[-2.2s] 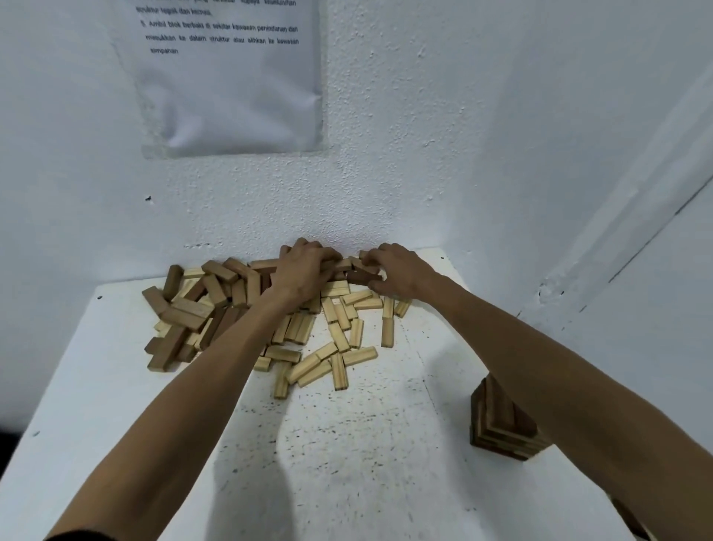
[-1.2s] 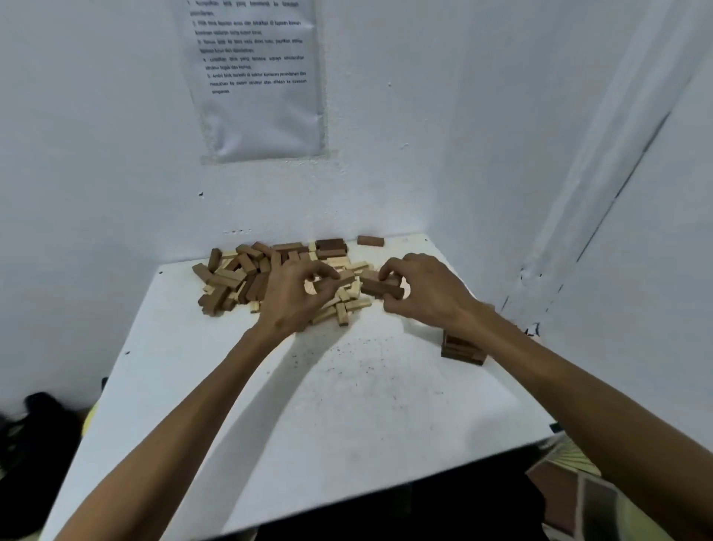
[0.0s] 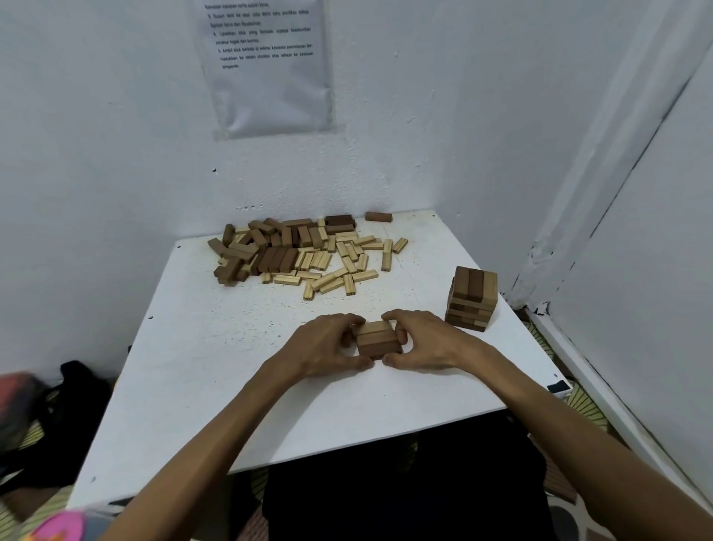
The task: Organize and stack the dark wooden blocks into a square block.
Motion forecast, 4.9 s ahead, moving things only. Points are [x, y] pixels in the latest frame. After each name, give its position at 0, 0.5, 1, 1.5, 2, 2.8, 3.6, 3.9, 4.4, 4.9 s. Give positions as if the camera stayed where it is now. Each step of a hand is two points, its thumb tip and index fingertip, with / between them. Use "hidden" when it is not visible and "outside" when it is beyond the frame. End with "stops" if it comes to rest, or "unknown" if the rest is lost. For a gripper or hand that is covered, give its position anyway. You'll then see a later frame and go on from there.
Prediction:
brown wooden block: [373, 327] [375, 325] [374, 325] [377, 327] [385, 346] [380, 357] [368, 315] [379, 316] stops
light brown wooden block: [377, 337] [376, 335] [376, 336] [377, 335] [380, 330] [386, 322] [386, 322] [388, 329] [388, 329] [382, 329]
dark brown wooden block: [380, 349] [378, 348] [377, 348] [377, 348] [388, 320] [392, 331] [396, 335] [391, 343] [391, 341] [383, 340]
left hand: [371, 360]/[364, 318] [370, 358]/[366, 319] [370, 359]/[367, 312] [368, 359]/[362, 337] [371, 314]/[375, 300] [367, 340]/[374, 315] [354, 318]/[352, 309] [364, 321]/[363, 313] [381, 343]/[374, 305] [375, 348]/[374, 313]
right hand: [383, 358]/[384, 315] [383, 358]/[381, 318] [382, 358]/[380, 319] [388, 354]/[381, 318] [407, 312]/[400, 305] [401, 331]/[385, 313] [406, 338]/[401, 326] [400, 347]/[394, 319] [393, 350]/[392, 304] [391, 349]/[388, 313]

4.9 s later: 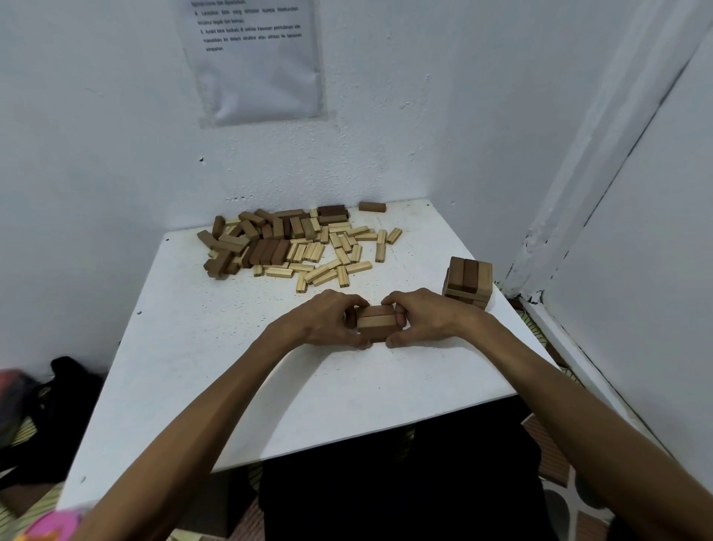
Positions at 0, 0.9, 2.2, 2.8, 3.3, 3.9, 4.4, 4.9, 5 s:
brown wooden block: [377, 311] [378, 312] [451, 252] [473, 256] stops
light brown wooden block: [377, 321] [378, 322] [454, 260] [477, 264] [476, 266] [476, 266] [475, 266] [469, 263] [469, 263]
dark brown wooden block: [378, 332] [378, 333] [449, 271] [471, 273] stops
left hand: [369, 341]/[368, 305] [366, 344]/[362, 318] [432, 279]/[434, 255] [454, 279]/[460, 258] [452, 283]/[459, 260] [455, 281]/[459, 260] [452, 282]/[458, 259] [443, 258]/[444, 238] [428, 249]/[429, 232]
right hand: [386, 341]/[383, 304] [385, 342]/[384, 305] [464, 282]/[460, 258] [484, 284]/[482, 261] [483, 287]/[482, 263] [483, 288]/[483, 264] [482, 288]/[482, 265] [474, 262]/[475, 232] [467, 256]/[466, 229]

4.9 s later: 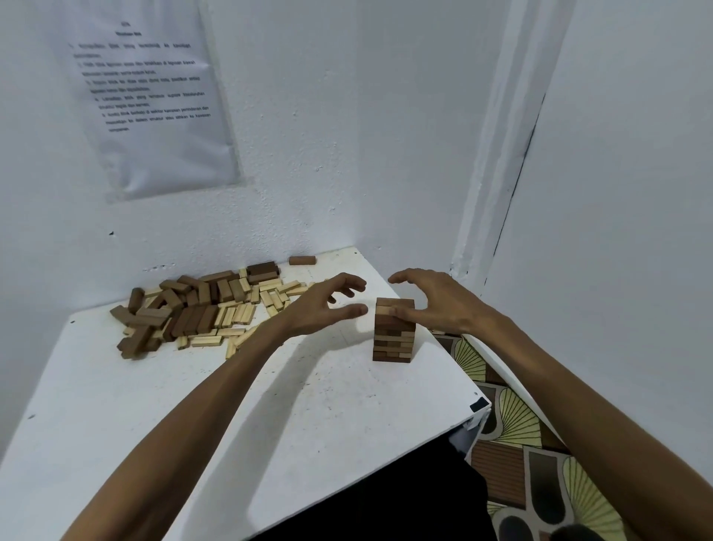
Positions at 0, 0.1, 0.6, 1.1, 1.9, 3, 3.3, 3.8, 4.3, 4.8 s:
reddish brown wooden block: [302, 260] [302, 260] [302, 260] [302, 260] [294, 262] [293, 265] [285, 295] [306, 399] [301, 406] [303, 408]
pair of dark and tan wooden blocks: [263, 273] [263, 273] [265, 272] [268, 271] [270, 273] [265, 270] [257, 301] [263, 395] [271, 416] [276, 415]
left hand: [365, 307]/[365, 288] [350, 301]/[351, 283] [278, 295]/[277, 276] [264, 275]/[267, 263] [268, 273]/[272, 269] [268, 279]/[270, 263] [260, 310]/[265, 297] [259, 410]/[270, 387] [266, 436]/[273, 398] [278, 438]/[280, 390]
right hand: [392, 308]/[390, 279] [385, 303]/[382, 277] [313, 293]/[306, 269] [296, 273]/[292, 258] [308, 267]/[301, 257] [295, 267]/[299, 262] [293, 300]/[292, 291] [320, 406]/[307, 389] [308, 410]/[301, 381] [296, 433]/[302, 387]

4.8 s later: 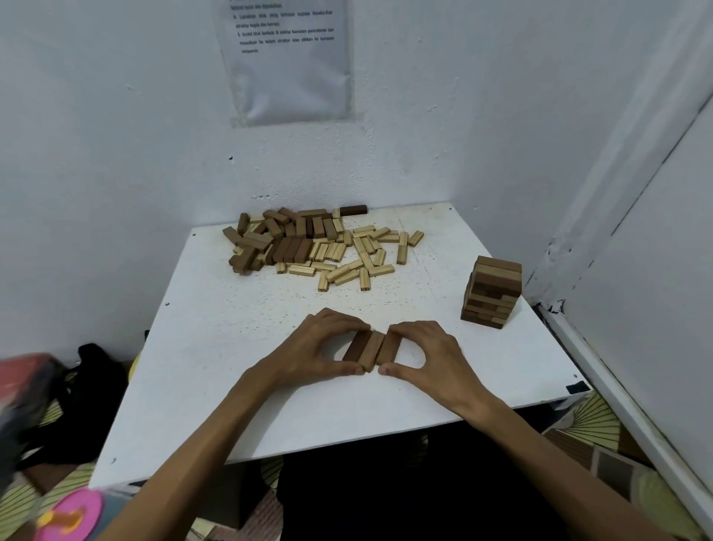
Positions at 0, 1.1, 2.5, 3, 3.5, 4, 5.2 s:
reddish brown wooden block: [389, 348] [400, 342] [519, 271] stops
pair of dark and tan wooden blocks: [364, 348] [377, 341] [493, 268] stops
left hand: [364, 368]/[369, 326] [380, 356]/[381, 327] [498, 280]/[499, 256] [496, 281]/[499, 259] [489, 291]/[493, 243] stops
right hand: [381, 368]/[389, 328] [394, 358]/[390, 328] [507, 285]/[507, 256] [505, 287]/[505, 255] [503, 292]/[512, 247] stops

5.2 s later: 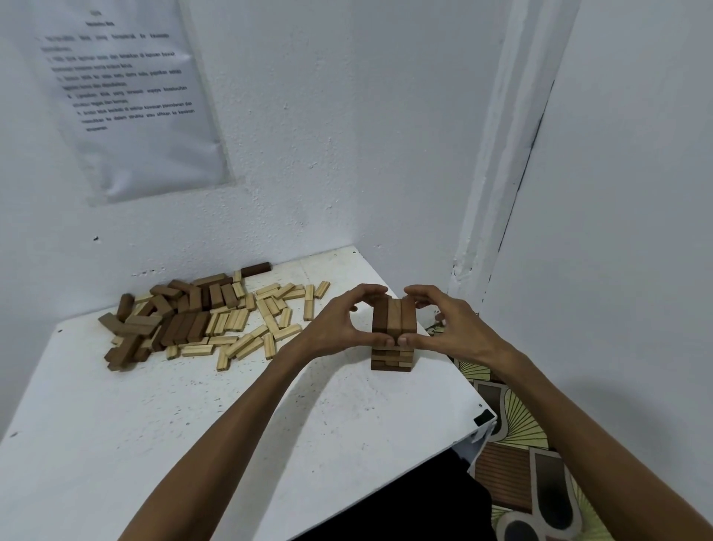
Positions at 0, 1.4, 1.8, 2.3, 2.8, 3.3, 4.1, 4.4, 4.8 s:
pair of brown wooden blocks: hidden hidden hidden [196, 320] [206, 323] [210, 329] [229, 429] [231, 424] [237, 422]
tan wooden block: hidden hidden hidden [225, 292] [227, 296] [247, 308] [277, 423] [267, 431] [262, 432]
left hand: [388, 340]/[384, 292] [272, 317]/[271, 299] [200, 341]/[199, 324] [203, 326]/[202, 314] [208, 325]/[204, 328] [214, 340]/[208, 328] [231, 449]/[230, 418] [225, 446]/[216, 416] [244, 460]/[221, 400]
right hand: [400, 339]/[405, 289] [310, 312]/[305, 289] [253, 337]/[248, 309] [226, 311]/[224, 297] [230, 306]/[236, 304] [256, 315]/[252, 304] [295, 428]/[278, 418] [284, 432]/[265, 426] [268, 434]/[261, 387]

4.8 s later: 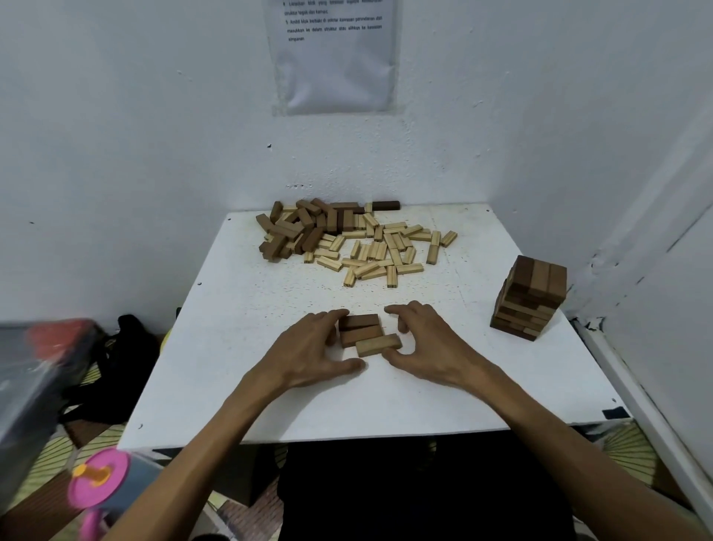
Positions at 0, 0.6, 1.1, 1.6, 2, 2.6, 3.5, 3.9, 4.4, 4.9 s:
pair of brown wooden blocks: [360, 329] [371, 323] [373, 323] [372, 323] [376, 322] [458, 274] [550, 264] stops
tan wooden block: [379, 345] [374, 341] [376, 342] [376, 341] [378, 340] [457, 291] [544, 279] stops
left hand: [362, 360]/[348, 307] [362, 351]/[359, 316] [363, 353]/[360, 315] [370, 353]/[365, 315] [368, 352]/[366, 323] [440, 300]/[446, 274] [530, 283]/[539, 258] stops
right hand: [385, 347]/[384, 307] [378, 348]/[375, 304] [382, 347]/[378, 308] [382, 348]/[379, 311] [392, 348]/[385, 319] [472, 305]/[468, 276] [558, 294]/[556, 264] stops

